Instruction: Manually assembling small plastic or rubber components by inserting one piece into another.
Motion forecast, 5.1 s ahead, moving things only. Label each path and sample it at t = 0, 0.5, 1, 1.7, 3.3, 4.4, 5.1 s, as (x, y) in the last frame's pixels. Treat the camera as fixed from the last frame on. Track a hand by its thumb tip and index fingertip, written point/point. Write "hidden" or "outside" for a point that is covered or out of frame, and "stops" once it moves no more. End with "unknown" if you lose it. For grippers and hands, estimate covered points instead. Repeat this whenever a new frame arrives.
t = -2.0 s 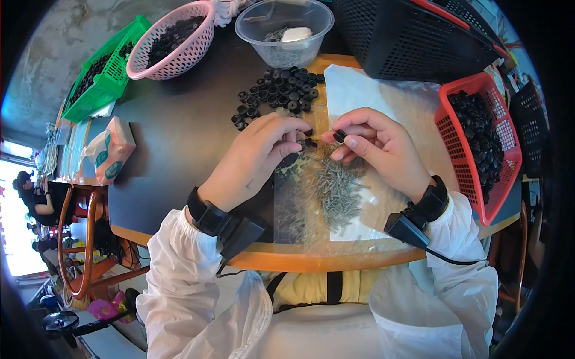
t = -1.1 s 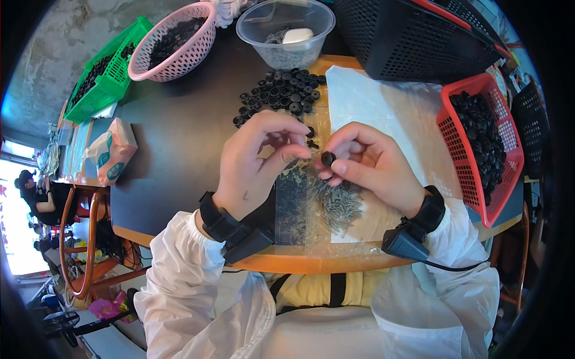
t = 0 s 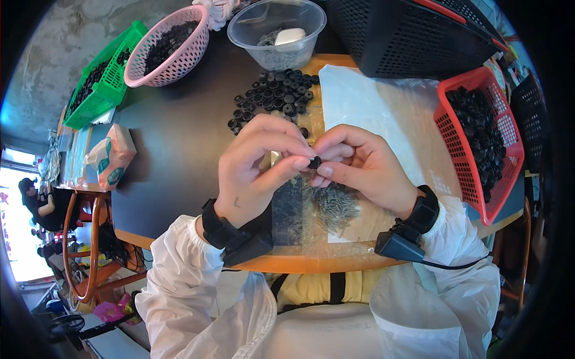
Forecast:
black plastic cap: (314, 162) (314, 166) (317, 170) (356, 114) (321, 158) (323, 160) (328, 168)
black plastic ring: hidden hidden hidden hidden (310, 158) (313, 162) (318, 168)
left hand: (306, 163)/(306, 151) (306, 166)/(306, 155) (307, 175)/(306, 162) (249, 133)/(237, 114) (312, 173)/(308, 142) (316, 178)/(309, 148) (320, 187)/(313, 155)
right hand: (324, 168)/(312, 151) (324, 172)/(310, 152) (326, 177)/(312, 157) (357, 124)/(356, 111) (324, 169)/(324, 149) (325, 168)/(326, 151) (329, 177)/(332, 161)

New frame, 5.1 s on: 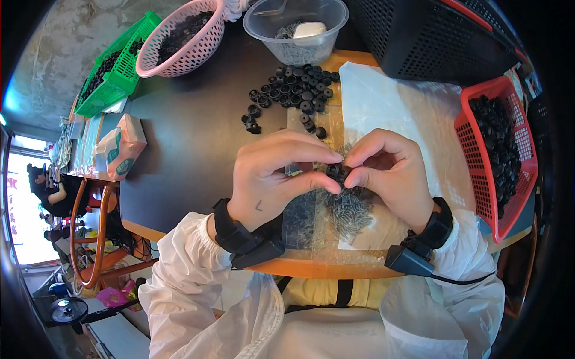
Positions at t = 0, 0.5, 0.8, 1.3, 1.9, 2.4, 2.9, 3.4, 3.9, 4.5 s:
black plastic cap: (345, 171) (345, 170) (343, 174) (346, 195) (390, 162) hidden hidden hidden hidden hidden
black plastic ring: (334, 171) (335, 169) (335, 174) (342, 197) (389, 163) hidden hidden hidden hidden hidden
left hand: (335, 191)/(329, 157) (335, 189)/(330, 156) (335, 195)/(337, 159) (340, 216)/(350, 183) (274, 184)/(285, 134) (225, 123)/(240, 121) (213, 117)/(227, 117) (204, 104)/(215, 101) (221, 101)/(229, 98) (253, 105)/(259, 102)
right hand: (345, 181)/(349, 164) (346, 177)/(354, 166) (341, 184)/(338, 156) (344, 199)/(328, 174) (394, 181)/(394, 149) (509, 162)/(512, 146) (419, 1)/outside (405, 37)/(390, 28) (426, 51)/(412, 43) (419, 28)/(406, 23)

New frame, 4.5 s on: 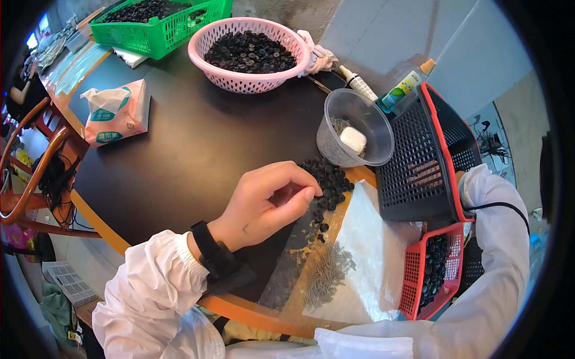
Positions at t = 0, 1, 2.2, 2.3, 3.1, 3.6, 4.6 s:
handful of black plastic rings: hidden hidden hidden hidden (339, 156) (273, 156) (281, 147)
left hand: (308, 193)/(312, 192) (231, 111)/(244, 108) (271, 143)/(276, 132) (273, 144)/(278, 133) (246, 116)/(258, 116) (273, 123)/(284, 126) (271, 127)/(279, 126)
right hand: (414, 160)/(406, 150) (296, 194)/(294, 178) (438, 206)/(432, 192) (437, 206)/(432, 192) (344, 169)/(335, 154) (284, 188)/(274, 175) (283, 181)/(283, 181)

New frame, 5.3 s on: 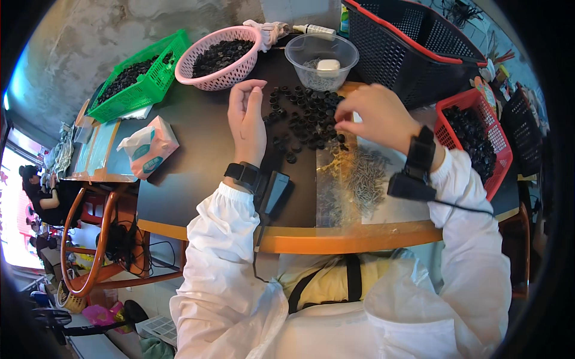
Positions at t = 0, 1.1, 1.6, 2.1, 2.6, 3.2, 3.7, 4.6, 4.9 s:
black plastic cap: hidden (365, 149) (365, 150) (364, 154) (363, 157) (370, 148) (374, 137) (360, 158) (361, 159)
left hand: (257, 89)/(262, 84) (342, 182)/(345, 168) (345, 155)/(345, 144) (354, 160)/(348, 129) (354, 160)/(348, 130) (336, 162)/(333, 127) (307, 144)/(303, 132) (347, 168)/(347, 148) (350, 169)/(354, 151)
right hand: (342, 125)/(347, 119) (370, 157)/(365, 140) (369, 160)/(368, 133) (370, 161)/(366, 137) (369, 163)/(365, 141) (373, 159)/(370, 142) (380, 138)/(372, 128) (364, 165)/(361, 152) (366, 167)/(362, 152)

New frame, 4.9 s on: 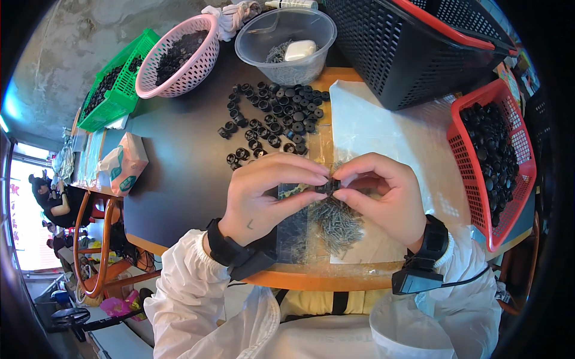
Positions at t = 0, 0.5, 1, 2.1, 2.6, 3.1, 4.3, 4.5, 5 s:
black plastic cap: (334, 186) (335, 185) (337, 189) (328, 205) (329, 217) (332, 221) hidden hidden hidden
black plastic ring: (323, 186) (324, 185) (327, 187) (323, 202) (326, 215) (328, 220) hidden hidden hidden
left hand: (318, 198)/(321, 178) (323, 199)/(323, 175) (320, 200)/(318, 177) (308, 204)/(331, 187) (317, 208)/(326, 203) (322, 219)/(328, 208) (234, 184)/(263, 141) (204, 149)/(229, 146) (276, 166)/(284, 159)
right hand: (340, 196)/(336, 176) (337, 195)/(337, 174) (339, 197)/(343, 182) (331, 218)/(335, 166) (334, 225)/(333, 192) (341, 220)/(335, 198) (511, 128)/(516, 111) (351, 157)/(345, 140) (320, 144)/(311, 130)

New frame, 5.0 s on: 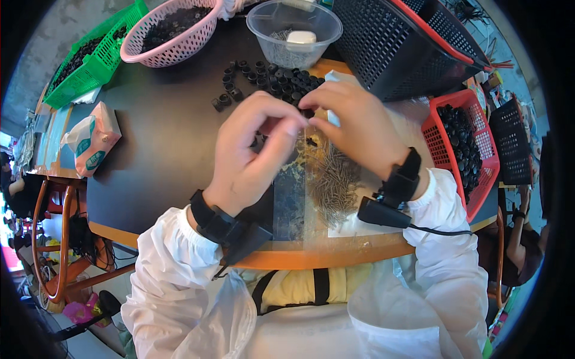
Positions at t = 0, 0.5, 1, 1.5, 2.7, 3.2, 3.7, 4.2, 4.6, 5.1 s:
black plastic cap: (307, 113) (337, 137) (332, 149) (329, 160) (334, 148) (328, 150) (329, 154) (329, 159) (333, 162) (336, 161)
black plastic ring: hidden hidden hidden hidden (283, 127) (314, 148) (316, 149) (319, 156) (324, 162) (325, 160)
left hand: (289, 132)/(297, 127) (296, 176)/(301, 171) (309, 160)/(321, 144) (303, 166)/(322, 152) (278, 133)/(277, 117) (306, 160)/(318, 133) (309, 161)/(318, 135) (313, 168)/(322, 141) (321, 180)/(327, 147) (324, 180)/(327, 146)
right hand: (316, 122)/(311, 108) (338, 147)/(338, 129) (334, 159)/(337, 139) (331, 170)/(330, 153) (335, 160)/(334, 143) (329, 160)/(332, 144) unknown

